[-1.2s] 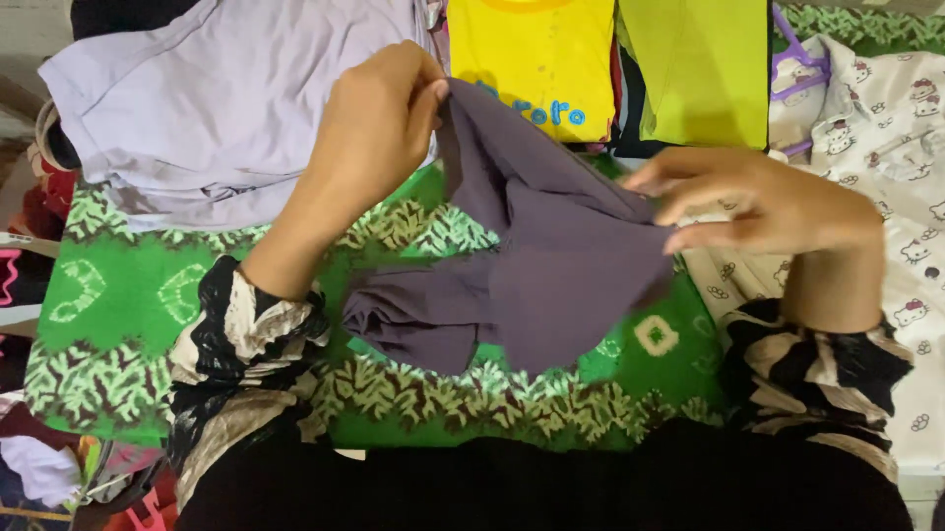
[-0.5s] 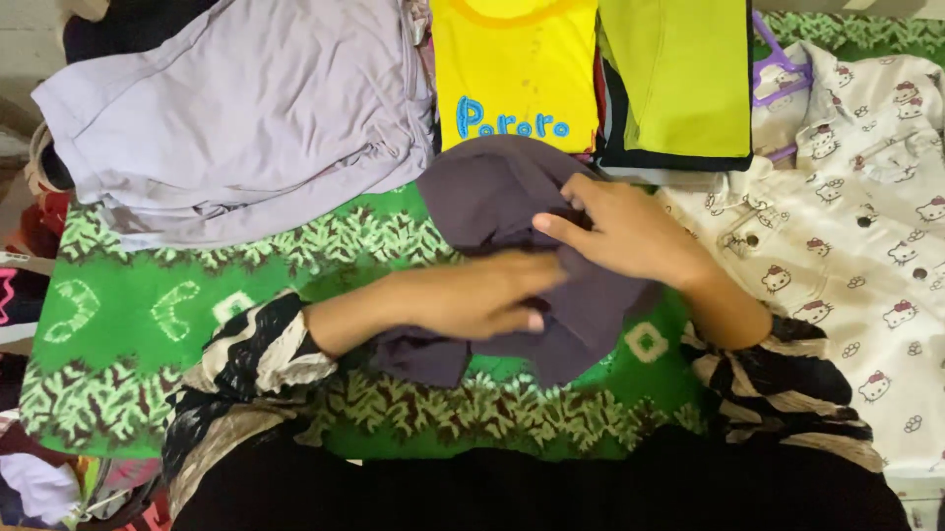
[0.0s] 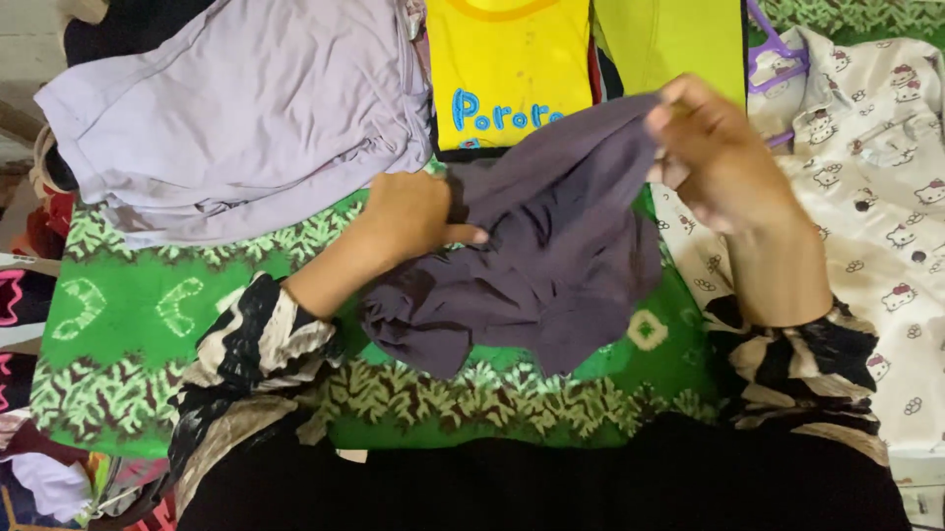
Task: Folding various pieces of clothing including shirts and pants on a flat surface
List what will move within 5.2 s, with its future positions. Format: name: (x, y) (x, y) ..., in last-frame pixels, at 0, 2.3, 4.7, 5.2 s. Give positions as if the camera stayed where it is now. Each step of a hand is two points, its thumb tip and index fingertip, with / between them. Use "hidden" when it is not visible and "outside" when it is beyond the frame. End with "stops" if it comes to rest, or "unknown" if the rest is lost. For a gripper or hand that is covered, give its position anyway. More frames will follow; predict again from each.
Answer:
dark purple long-sleeved shirt: (539, 258) (530, 234) (549, 211) (540, 227)
left hand: (480, 232)/(431, 212) (207, 69)/(183, 33) (232, 365)/(250, 343) (222, 286)/(260, 246)

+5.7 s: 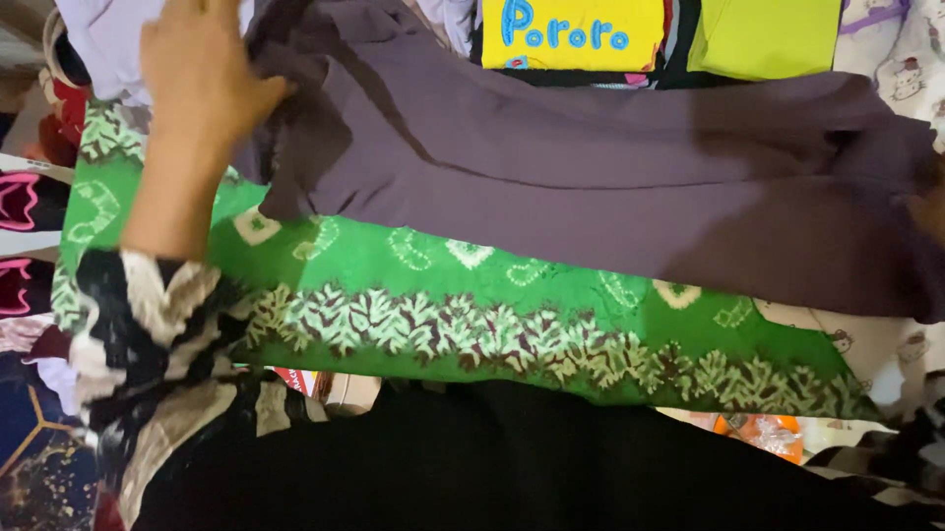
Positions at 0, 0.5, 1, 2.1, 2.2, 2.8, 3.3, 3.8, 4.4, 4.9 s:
dark purple long-sleeved shirt: (583, 177) (568, 181) (553, 192) (549, 186) (546, 189) (552, 185) (553, 178) (576, 186) stops
left hand: (282, 91)/(246, 34) (305, 218)/(274, 192) (233, 209)/(223, 206) (212, 105)/(212, 92) (212, 53)/(217, 38) (335, 189)/(330, 166) (334, 187)/(337, 163) (416, 224)/(443, 189) (344, 58)/(335, 23) (318, 68)/(294, 37)
right hand: (872, 208)/(893, 203) (656, 297)/(668, 264) (677, 302)/(667, 283) (638, 236)/(618, 220) (627, 232)/(612, 213) (564, 254)/(562, 202) (578, 228)/(587, 202) (650, 190)/(662, 159) (772, 137)/(794, 131) (815, 137)/(853, 91)

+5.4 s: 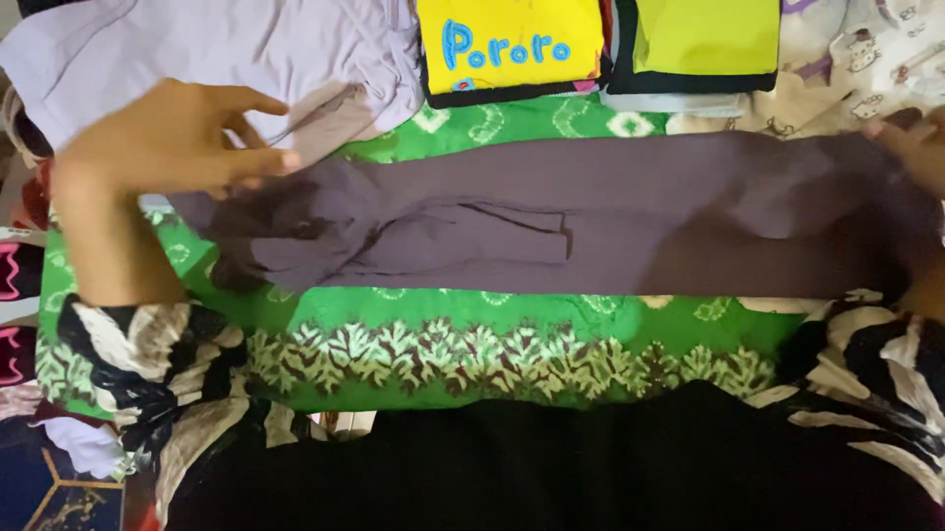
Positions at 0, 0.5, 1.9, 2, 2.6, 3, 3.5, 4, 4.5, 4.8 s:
dark purple long-sleeved shirt: (569, 217) (581, 223) (611, 236) (609, 237) (573, 192) (552, 180) (557, 205) (539, 214) (541, 193) (522, 187)
left hand: (298, 165)/(280, 120) (473, 229)/(479, 194) (759, 115)/(731, 111) (765, 108)/(742, 100) (759, 212)/(766, 185) (665, 220)/(762, 190) (282, 152)/(262, 144) (265, 182)/(258, 166) (203, 232)/(197, 177) (282, 263)/(305, 200)
right hand: (859, 137)/(871, 157) (907, 122)/(898, 138) (771, 159)/(843, 116) (780, 154)/(843, 115) outside (860, 138)/(893, 143) (858, 119)/(857, 112) (759, 100)/(760, 80) (476, 261)/(449, 215) (470, 249)/(448, 193)

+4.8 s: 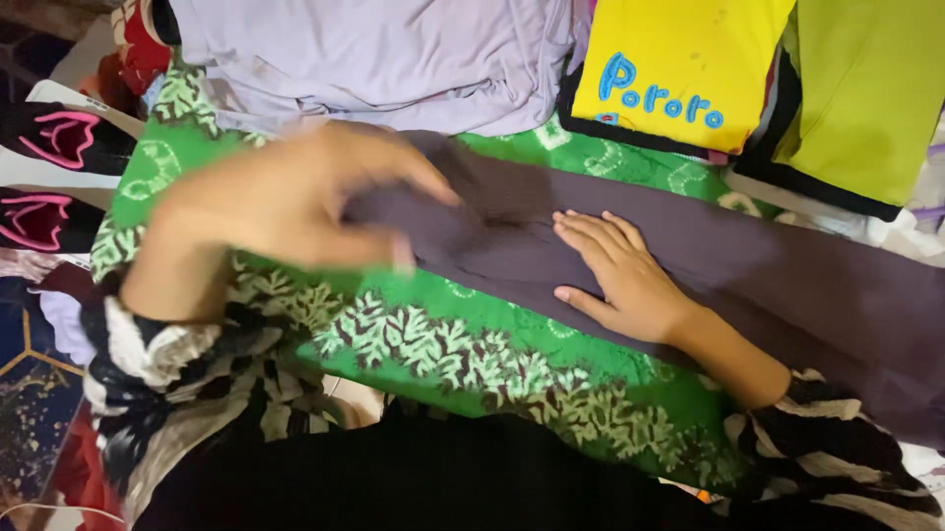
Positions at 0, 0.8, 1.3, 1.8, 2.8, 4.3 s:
dark purple long-sleeved shirt: (657, 265) (673, 283) (644, 288) (626, 291) (652, 285) (651, 271)
left hand: (396, 261)/(438, 202) (340, 93)/(325, 102) (320, 96)/(322, 82) (342, 69)/(337, 64) (440, 149)/(428, 150) (439, 119)/(434, 120)
right hand: (559, 295)/(556, 230) (582, 253)/(581, 228) (593, 248)/(593, 242) (588, 253)/(597, 236) (545, 356)/(554, 341) (659, 269)/(671, 249)

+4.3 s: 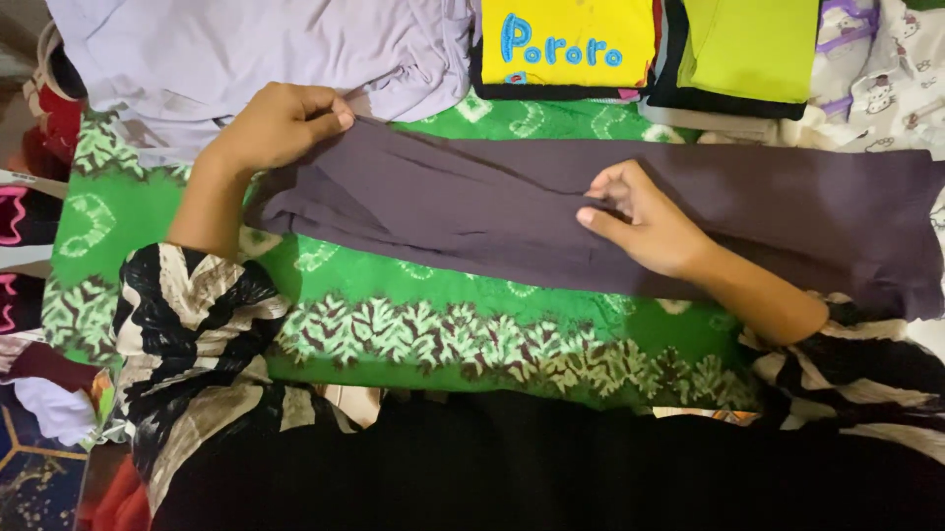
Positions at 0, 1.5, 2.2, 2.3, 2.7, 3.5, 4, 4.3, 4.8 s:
dark purple long-sleeved shirt: (583, 218) (587, 207) (731, 222) (728, 220) (764, 235) (755, 236) (742, 232) (725, 218) (544, 203)
left hand: (347, 123)/(345, 126) (339, 150)/(353, 122) (663, 165)/(692, 147) (634, 140)/(648, 132) (619, 232)/(632, 172) (564, 156)/(548, 146) (558, 230)/(509, 213) (545, 207)/(523, 180) (420, 121)/(392, 59)
right hand: (590, 215)/(597, 194) (463, 252)/(475, 162) (726, 192)/(705, 151) (700, 205)/(705, 152) (733, 226)/(769, 151) (783, 174)/(803, 170) (843, 141)/(860, 132) (657, 238)/(655, 195) (652, 201)/(631, 175)

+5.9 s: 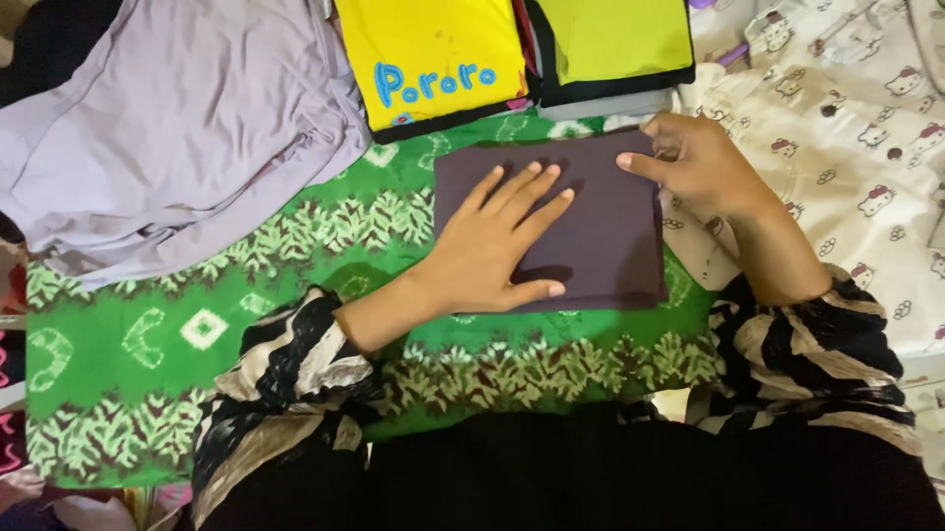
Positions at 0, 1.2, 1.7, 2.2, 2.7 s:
dark purple long-sleeved shirt: (552, 224) (528, 233) (465, 36) outside (451, 12)
left hand: (560, 289)/(566, 194) (559, 224)/(561, 168) outside outside outside
right hand: (624, 162)/(633, 152) (577, 177)/(612, 145) outside outside unknown

